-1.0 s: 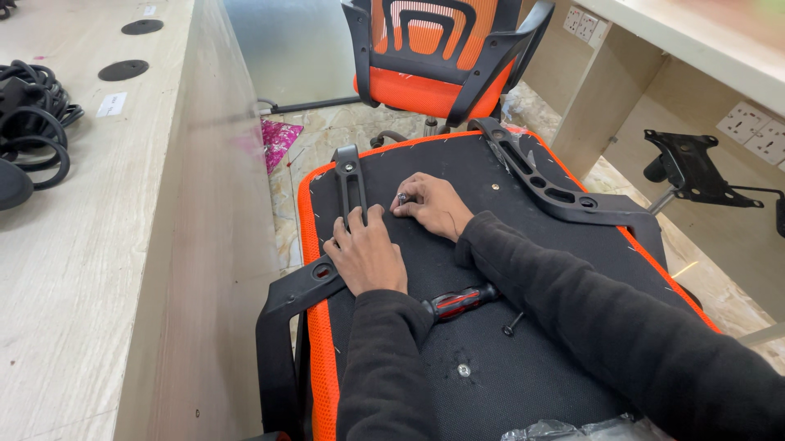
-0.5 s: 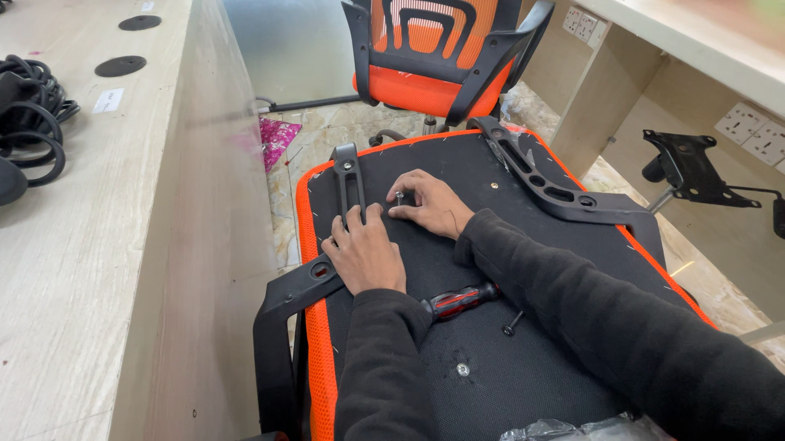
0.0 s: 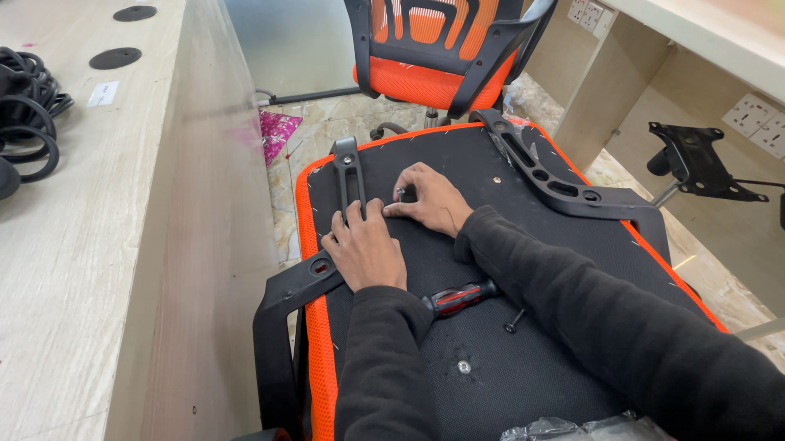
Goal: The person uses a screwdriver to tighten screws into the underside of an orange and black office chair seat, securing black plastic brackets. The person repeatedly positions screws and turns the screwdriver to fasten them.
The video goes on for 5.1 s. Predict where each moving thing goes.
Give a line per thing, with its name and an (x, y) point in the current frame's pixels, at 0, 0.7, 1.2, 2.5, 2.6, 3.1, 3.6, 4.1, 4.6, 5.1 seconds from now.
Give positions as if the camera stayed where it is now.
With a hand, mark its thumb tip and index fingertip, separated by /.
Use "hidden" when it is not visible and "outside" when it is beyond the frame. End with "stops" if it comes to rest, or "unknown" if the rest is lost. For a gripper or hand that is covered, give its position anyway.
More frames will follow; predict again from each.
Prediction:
red and black screwdriver: (472, 295) (472, 295) (464, 281) (412, 101) (417, 89) (395, 96) (395, 96) (398, 91) (398, 97) (390, 99)
left hand: (384, 242)/(371, 203) (380, 238)/(370, 201) (392, 215)/(384, 184) (398, 188)/(393, 180) (397, 188)/(394, 181) (397, 188)/(395, 181) (396, 187)/(394, 180) (396, 176)/(394, 170) stops
right hand: (390, 213)/(403, 202) (398, 212)/(401, 184) (489, 293)/(471, 269) (402, 135)/(398, 122) (403, 129)/(398, 119) (389, 141)/(383, 135) (390, 142)/(384, 136) (389, 147)/(390, 140) (390, 147)/(385, 146) (387, 153)/(391, 148)

